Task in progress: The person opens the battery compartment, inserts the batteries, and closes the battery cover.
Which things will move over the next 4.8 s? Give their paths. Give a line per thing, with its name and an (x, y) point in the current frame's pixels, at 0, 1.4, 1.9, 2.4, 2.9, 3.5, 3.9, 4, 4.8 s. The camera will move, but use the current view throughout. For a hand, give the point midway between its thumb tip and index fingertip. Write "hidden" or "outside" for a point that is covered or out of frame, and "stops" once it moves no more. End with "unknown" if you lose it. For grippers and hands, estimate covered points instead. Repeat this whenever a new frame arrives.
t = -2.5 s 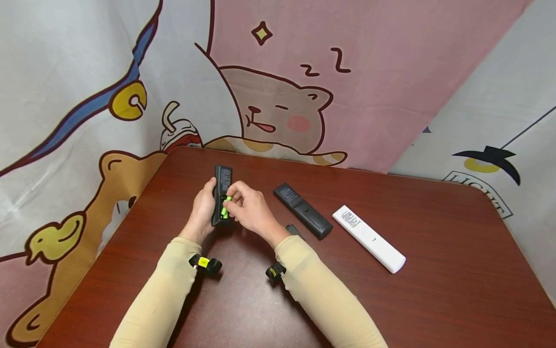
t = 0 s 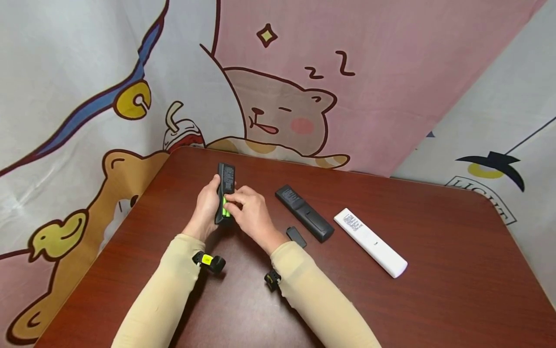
right hand: (229, 201) (241, 200) (254, 202) (266, 205) (277, 212) (286, 222) (291, 227) (291, 229) (294, 233)

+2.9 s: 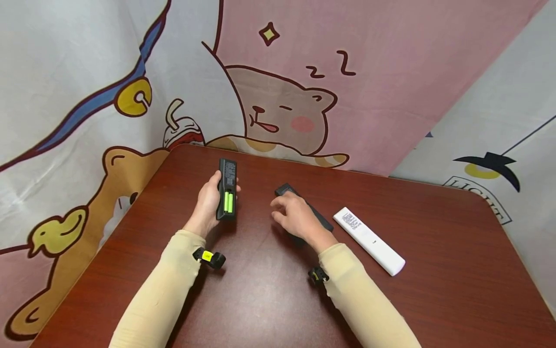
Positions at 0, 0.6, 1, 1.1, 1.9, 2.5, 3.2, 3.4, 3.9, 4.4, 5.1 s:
black remote control: (228, 189) (228, 189) (230, 189) (230, 189) (228, 190) (229, 190) (231, 191) (232, 191) (235, 192) (238, 194) (243, 194)
green battery: (231, 202) (231, 202) (232, 202) (232, 202) (232, 202) (233, 203) (235, 205) (235, 205) (237, 206) (241, 208) (246, 210)
black battery cover: hidden hidden hidden hidden hidden hidden (283, 219) (281, 219) (278, 222) (272, 221) (261, 214)
left hand: (232, 174) (233, 174) (234, 174) (234, 174) (233, 175) (234, 175) (237, 176) (238, 177) (241, 176) (244, 179) (250, 179)
right hand: (277, 210) (286, 221) (291, 225) (291, 227) (294, 231) (292, 227) (285, 217) (283, 214) (280, 211) (275, 208) (268, 203)

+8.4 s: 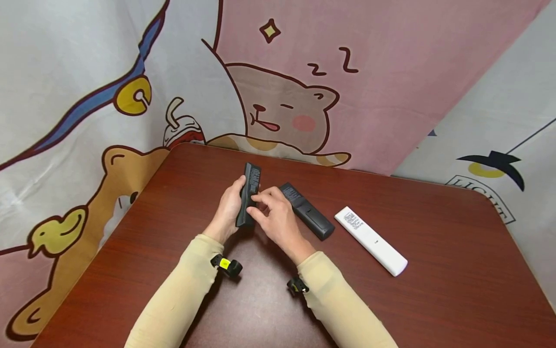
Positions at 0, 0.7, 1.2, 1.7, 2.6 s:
black battery cover: (249, 208) (250, 208) (251, 209) (247, 209) (239, 216)
right hand: (255, 204) (257, 205) (260, 205) (270, 205) (297, 204)

